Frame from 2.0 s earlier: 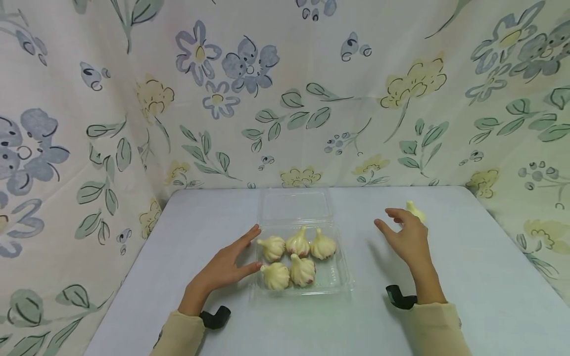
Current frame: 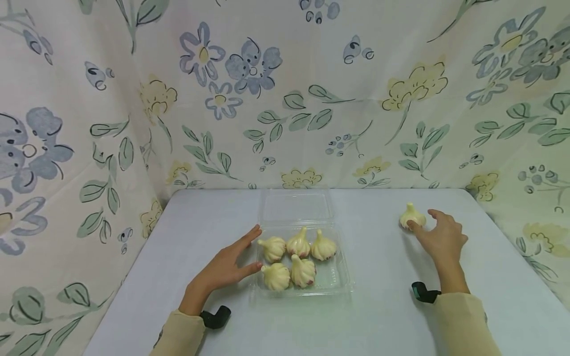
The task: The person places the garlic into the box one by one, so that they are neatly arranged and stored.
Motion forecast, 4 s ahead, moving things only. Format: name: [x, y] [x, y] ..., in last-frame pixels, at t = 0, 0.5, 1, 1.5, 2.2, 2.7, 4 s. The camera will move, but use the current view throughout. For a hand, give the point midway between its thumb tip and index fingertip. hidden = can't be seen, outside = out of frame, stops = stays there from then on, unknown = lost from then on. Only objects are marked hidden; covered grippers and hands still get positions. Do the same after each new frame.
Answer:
garlic bulb: [411, 218] [412, 217] [413, 217] [411, 217] [411, 217] [400, 215] [364, 226]
right hand: [421, 217] [415, 219] [415, 218] [415, 216] [412, 216] [401, 214] [365, 226]

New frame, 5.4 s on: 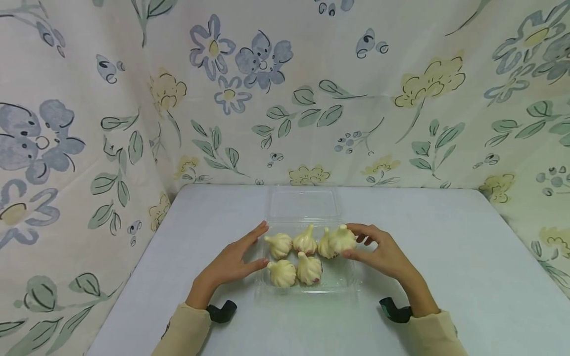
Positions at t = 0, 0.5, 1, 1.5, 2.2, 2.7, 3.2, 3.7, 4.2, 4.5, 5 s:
garlic bulb: [342, 240] [339, 247] [336, 257] [333, 266] [333, 269] stops
right hand: [344, 242] [340, 248] [338, 259] [334, 267] [331, 270] [331, 271] [332, 268] [341, 256] [347, 239] [351, 228] [351, 215]

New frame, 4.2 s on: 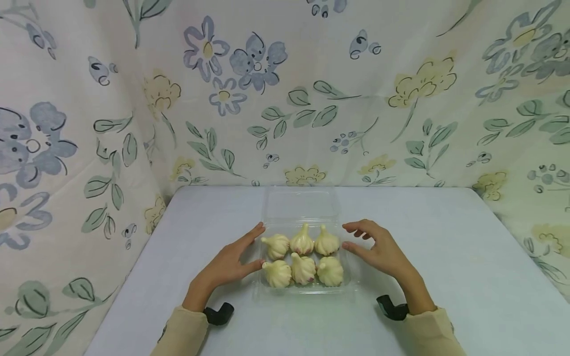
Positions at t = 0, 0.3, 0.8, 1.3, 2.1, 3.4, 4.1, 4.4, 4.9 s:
right hand: [343, 238] [348, 228] [347, 214] [340, 210] [336, 205] [333, 200] [335, 195] [337, 197] [340, 204]

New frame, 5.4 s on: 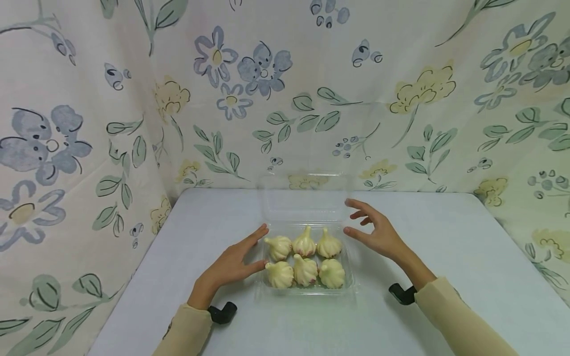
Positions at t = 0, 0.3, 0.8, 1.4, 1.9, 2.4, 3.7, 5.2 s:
right hand: [345, 215] [347, 221] [348, 227] [350, 235] [351, 238] [351, 239] [353, 241] [356, 254]

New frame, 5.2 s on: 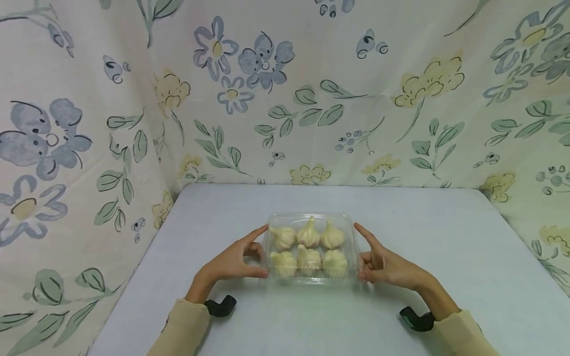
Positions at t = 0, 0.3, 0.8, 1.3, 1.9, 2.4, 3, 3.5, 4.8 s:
garlic bulb: [335, 263] [336, 259] [332, 254] [331, 253] [332, 247] [332, 240] [332, 241] [332, 241] [332, 236]
clear plastic clamshell box: [310, 249] [311, 245] [307, 241] [307, 240] [309, 234] [309, 228] [309, 228] [309, 228] [309, 223]

